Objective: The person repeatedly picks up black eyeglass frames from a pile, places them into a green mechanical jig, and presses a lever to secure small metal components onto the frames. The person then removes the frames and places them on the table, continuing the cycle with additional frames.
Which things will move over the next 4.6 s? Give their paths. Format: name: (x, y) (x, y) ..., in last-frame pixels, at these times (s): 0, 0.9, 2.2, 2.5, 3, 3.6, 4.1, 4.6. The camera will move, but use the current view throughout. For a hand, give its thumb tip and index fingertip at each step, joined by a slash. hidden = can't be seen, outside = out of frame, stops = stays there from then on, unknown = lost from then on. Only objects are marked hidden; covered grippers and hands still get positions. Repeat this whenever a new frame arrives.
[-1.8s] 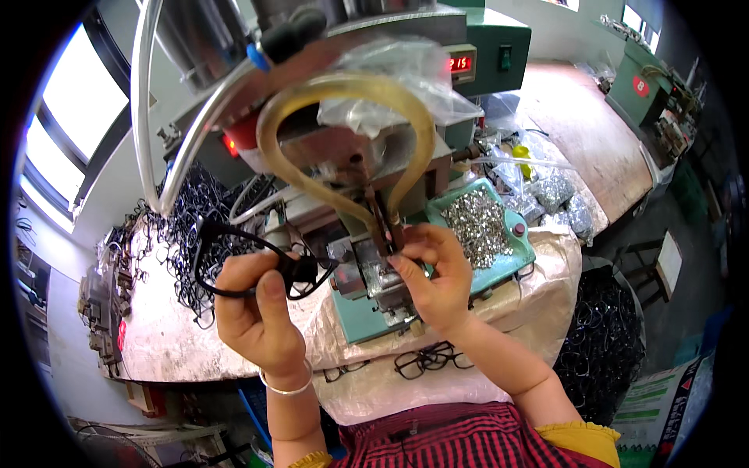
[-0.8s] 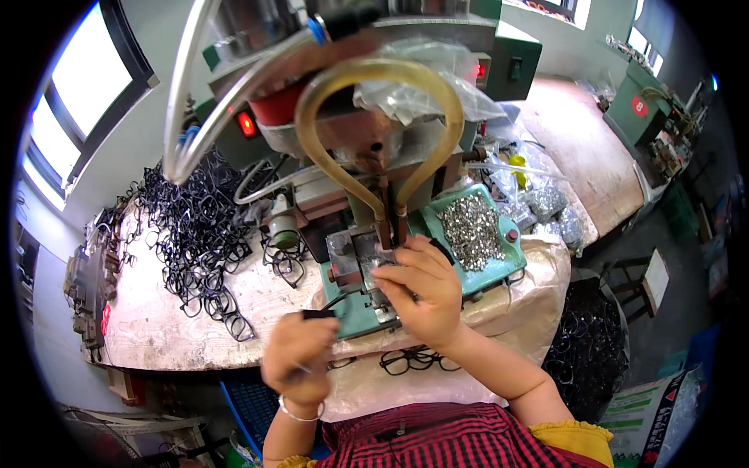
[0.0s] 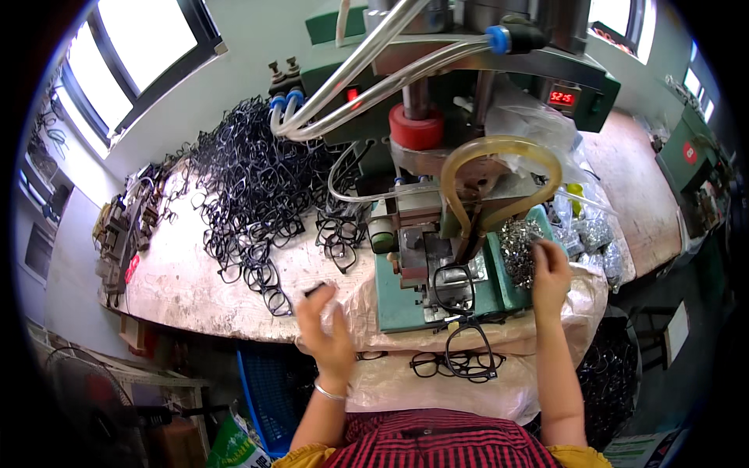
black eyeglass frame: hidden (297, 241) (354, 233) (357, 293) (366, 263) (374, 233) (366, 228) (363, 225)
left hand: (342, 303)/(339, 291) (303, 247)/(296, 246) (357, 242)/(355, 228) (374, 293)/(384, 287) outside (369, 253)/(368, 238) (362, 240)/(360, 226) (373, 245)/(372, 236)
right hand: (544, 247)/(540, 245) (516, 268)/(519, 259) (460, 261)/(485, 220) (512, 243)/(516, 232) (531, 242)/(530, 238) (470, 255)/(475, 244) (458, 259)/(478, 228) (468, 257)/(483, 218)

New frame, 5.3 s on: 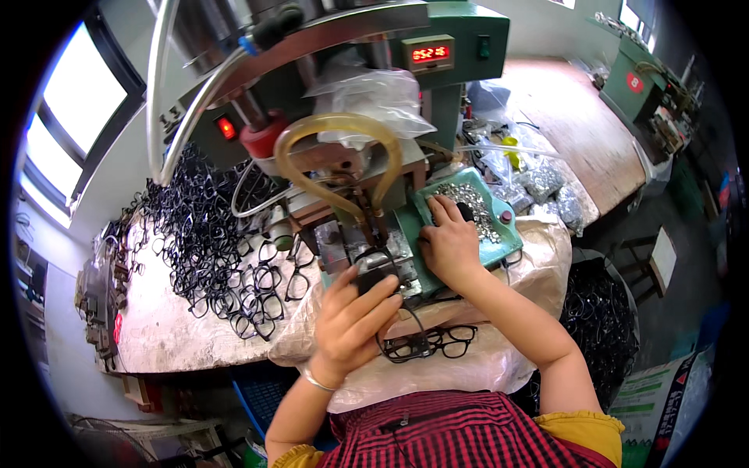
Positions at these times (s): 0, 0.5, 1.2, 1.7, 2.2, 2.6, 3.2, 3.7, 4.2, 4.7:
black eyeglass frame: hidden hidden (258, 270) (247, 276) (387, 296) (377, 310) (377, 310) (377, 310) (377, 310) hidden
black eyeglass frame: hidden hidden hidden hidden hidden hidden (289, 271) (283, 278) (259, 300) (258, 247)
left hand: (391, 311)/(391, 298) (372, 406)/(378, 396) (262, 276)/(266, 266) (232, 277)/(230, 272) (394, 316)/(402, 302) (365, 339)/(357, 327) (301, 263)/(298, 259) (268, 271)/(269, 269) (257, 321)/(260, 289) (251, 273)/(249, 256)
right hand: (428, 241)/(429, 237) (492, 218)/(491, 211) (476, 248)/(477, 240) (385, 241)/(399, 209) (466, 223)/(467, 213) (464, 212)/(465, 208) (483, 226)/(483, 219) (434, 225)/(429, 216) (401, 227)/(400, 213) (383, 241)/(391, 207)

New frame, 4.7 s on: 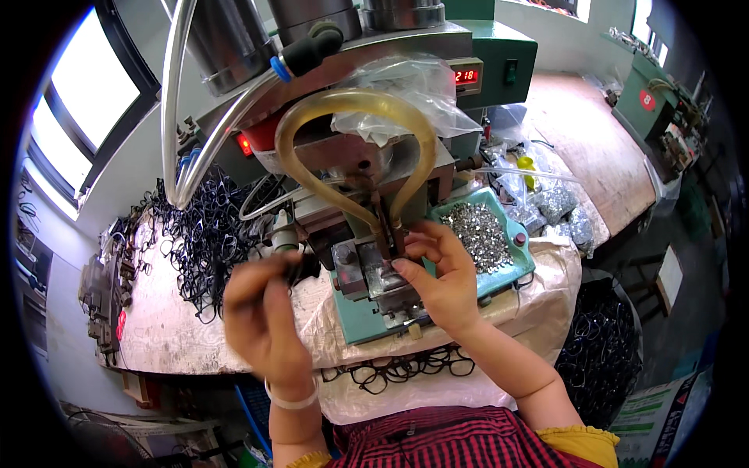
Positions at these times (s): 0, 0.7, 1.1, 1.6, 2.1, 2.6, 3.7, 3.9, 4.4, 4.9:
black eyeglass frame: (281, 275) (406, 329) (390, 342) (390, 342) (390, 342) (390, 342) hidden hidden hidden hidden
black eyeglass frame: hidden hidden hidden hidden (256, 287) (270, 275) (405, 325) stops
black eyeglass frame: hidden hidden hidden hidden hidden hidden (270, 307) (271, 301) (286, 287) (317, 329)
left hand: (267, 294)/(266, 276) (403, 336)/(417, 322) (245, 335)/(240, 329) (282, 250)/(279, 257) (254, 285)/(254, 299) (283, 287)/(293, 277) (241, 294)/(236, 286) (266, 292)/(263, 287) (282, 271)/(287, 280) (348, 351)/(309, 356)
right hand: (400, 262)/(410, 228) (462, 231)/(466, 224) (522, 236)/(520, 232) (489, 237)/(489, 228) (435, 258)/(436, 235) (403, 271)/(413, 224) (479, 223)/(478, 217) (490, 238)/(490, 232) (438, 254)/(440, 236) (400, 262)/(415, 218)

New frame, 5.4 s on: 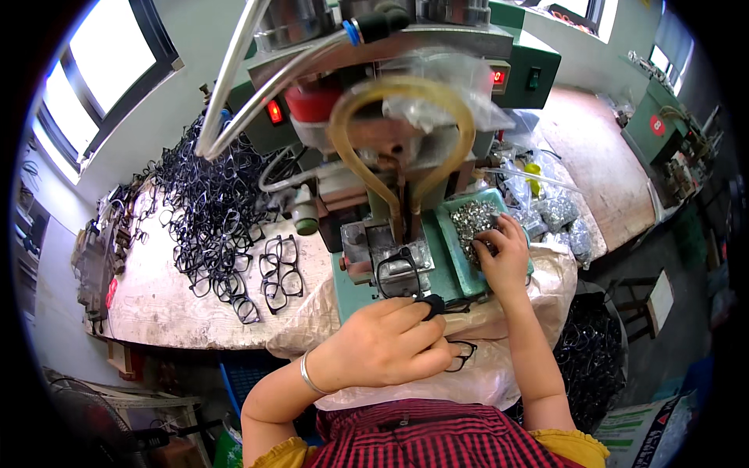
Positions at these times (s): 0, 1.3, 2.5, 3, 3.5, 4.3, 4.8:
black eyeglass frame: (272, 282) (256, 253) (411, 307) (410, 311) (410, 311) (410, 311) hidden
black eyeglass frame: (290, 266) (290, 266) (290, 266) (290, 266) (290, 266) (277, 251) (417, 306)
left hand: (448, 352)/(430, 346) (248, 249)/(254, 239) (412, 322)/(423, 309) (270, 331)/(264, 320) (264, 282)/(261, 277) (250, 258)/(257, 248) (411, 325)/(423, 312)
right hand: (483, 242)/(485, 235) (475, 260)/(479, 250) (486, 245)/(490, 235) (491, 237)/(489, 234) (488, 229)/(489, 221) (418, 248)/(437, 208) (481, 245)/(484, 231)

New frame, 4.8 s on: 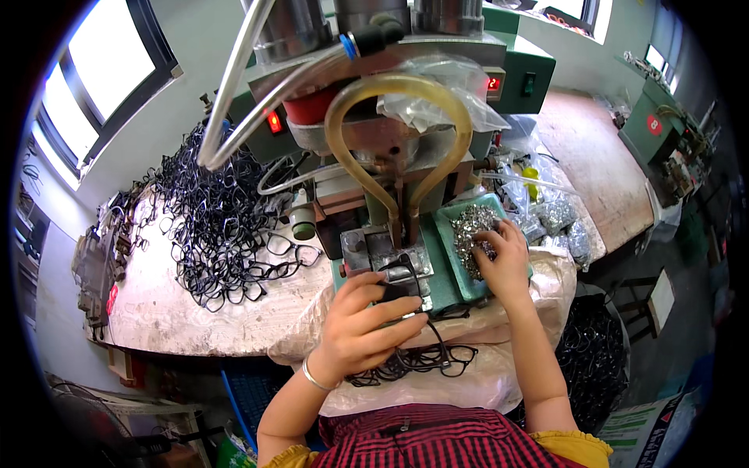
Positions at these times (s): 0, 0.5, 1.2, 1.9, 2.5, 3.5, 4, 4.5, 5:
black eyeglass frame: hidden hidden hidden (231, 254) (407, 300) (404, 317) (404, 317) (404, 317) hidden
black eyeglass frame: hidden hidden hidden hidden hidden (215, 284) (266, 258) (285, 313) (405, 313)
left hand: (408, 330)/(419, 316) (364, 351)/(366, 340) (269, 276)/(267, 272) (239, 248)/(229, 236) (411, 296)/(432, 318) (214, 278)/(210, 289) (266, 257)/(268, 254) (275, 331)/(279, 319) (408, 325)/(414, 315)
right hand: (476, 249)/(479, 235) (491, 231)/(490, 227) (516, 263)/(517, 257) (408, 252)/(424, 219) (478, 247)/(481, 237) (473, 228)/(474, 220) (439, 256)/(442, 231) (407, 261)/(417, 218) (463, 251)/(465, 243)

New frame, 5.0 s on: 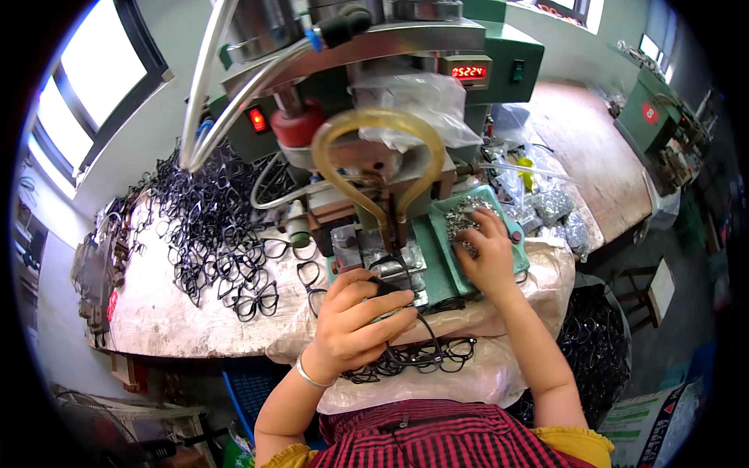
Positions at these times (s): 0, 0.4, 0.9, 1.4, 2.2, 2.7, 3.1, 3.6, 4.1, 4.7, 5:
black eyeglass frame: hidden (250, 300) (251, 296) (276, 276) (409, 309) (404, 310) (404, 310) (404, 310) (404, 310) hidden hidden
black eyeglass frame: hidden hidden hidden hidden (248, 295) (248, 295) (248, 295) (244, 271) (261, 304) (404, 304) (408, 310)
left hand: (407, 321)/(412, 311) (249, 339)/(239, 329) (256, 308)/(251, 300) (271, 272)/(275, 267) (408, 320)/(419, 308) (236, 313)/(221, 296) (259, 302)/(256, 292) (242, 272)/(241, 265) (239, 328)/(238, 306) (401, 327)/(417, 312) (287, 339)/(285, 331)
right hand: (464, 244)/(465, 235) (508, 235)/(510, 235) (483, 234)/(485, 227) (420, 245)/(426, 223) (478, 241)/(482, 232) (511, 233)/(508, 228) (490, 236)/(491, 228) (454, 252)/(456, 241) (404, 249)/(416, 218) (472, 237)/(475, 231) (503, 234)/(502, 227)

